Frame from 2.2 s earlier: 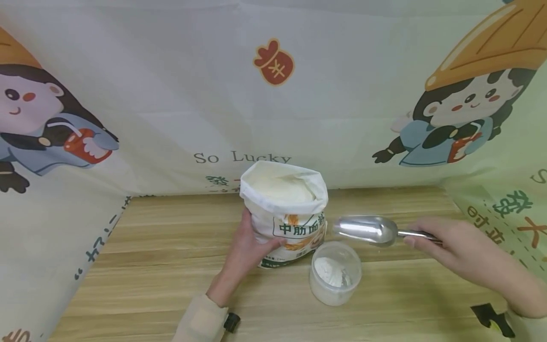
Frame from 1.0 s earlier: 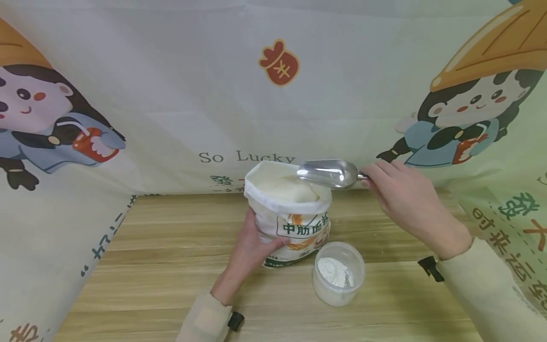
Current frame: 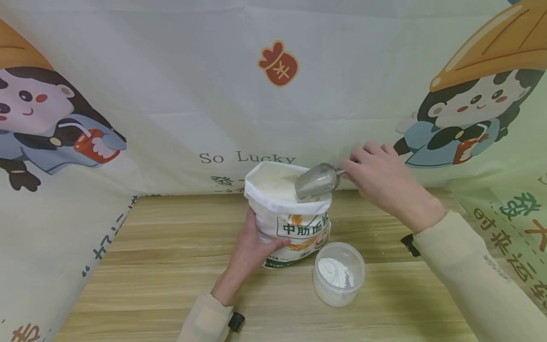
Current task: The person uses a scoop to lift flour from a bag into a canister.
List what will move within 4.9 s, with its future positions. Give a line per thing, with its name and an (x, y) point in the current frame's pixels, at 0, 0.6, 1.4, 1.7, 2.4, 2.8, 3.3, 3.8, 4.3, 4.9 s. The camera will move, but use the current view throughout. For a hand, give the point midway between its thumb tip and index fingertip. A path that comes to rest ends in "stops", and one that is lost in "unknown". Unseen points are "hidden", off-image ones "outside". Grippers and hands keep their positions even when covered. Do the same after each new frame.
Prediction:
metal flour scoop: (318, 181) (316, 190) (305, 194) (302, 195) (298, 198) (298, 198) (297, 197) (296, 193) (299, 189) (306, 186)
right hand: (331, 174) (327, 184) (313, 191) (308, 192) (303, 197) (302, 198) (301, 196) (303, 193) (311, 189) (318, 187)

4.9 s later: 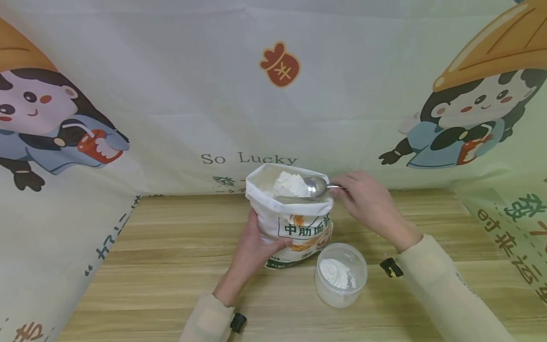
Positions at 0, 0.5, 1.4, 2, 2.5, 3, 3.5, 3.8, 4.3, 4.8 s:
metal flour scoop: (308, 186) (312, 185) (316, 185) (318, 186) (329, 186) (342, 192) (355, 201) (361, 208) (369, 221) (374, 238)
right hand: (320, 188) (325, 187) (329, 189) (331, 188) (342, 190) (355, 196) (368, 205) (375, 212) (381, 223) (384, 237)

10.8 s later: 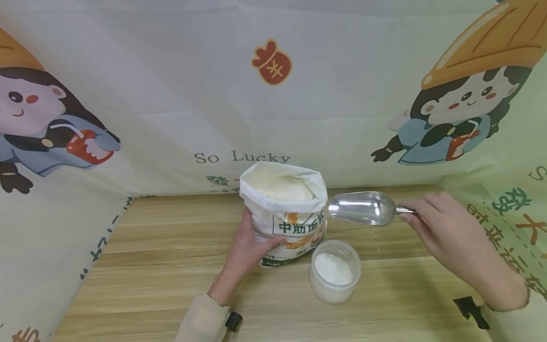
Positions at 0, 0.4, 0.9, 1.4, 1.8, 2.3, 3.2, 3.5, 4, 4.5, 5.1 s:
metal flour scoop: (368, 208) (357, 193) (331, 186) (320, 187) (321, 188) (317, 189) (310, 191) (308, 190) (305, 189) (303, 192) (301, 193)
right hand: (384, 209) (374, 197) (347, 187) (335, 188) (338, 189) (335, 191) (321, 190) (317, 189) (306, 190) (302, 194) (302, 193)

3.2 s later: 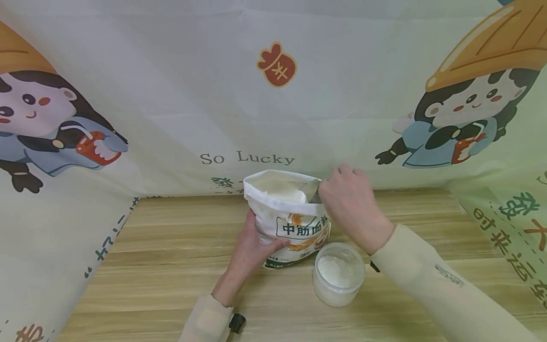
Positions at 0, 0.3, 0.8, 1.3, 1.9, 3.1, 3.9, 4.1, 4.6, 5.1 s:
metal flour scoop: (314, 193) (312, 192) (309, 191) (307, 194) (305, 195) (300, 191) (303, 186) (305, 187) (311, 185) (315, 186)
right hand: (325, 192) (321, 191) (310, 192) (306, 196) (306, 195) (308, 192) (314, 188) (316, 189) (322, 188) (327, 189)

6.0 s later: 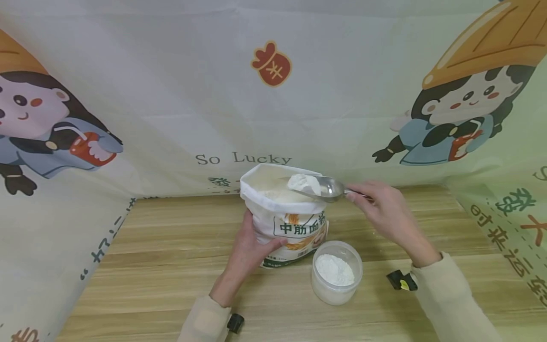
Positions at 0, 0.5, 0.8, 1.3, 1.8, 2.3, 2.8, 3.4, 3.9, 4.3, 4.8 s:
metal flour scoop: (324, 187) (335, 192) (344, 195) (353, 205) (367, 217) (373, 234) (373, 249) (371, 254) (365, 258) (361, 258) (360, 256)
right hand: (335, 190) (346, 194) (356, 198) (365, 207) (377, 218) (383, 232) (384, 244) (380, 247) (374, 249) (370, 248) (367, 246)

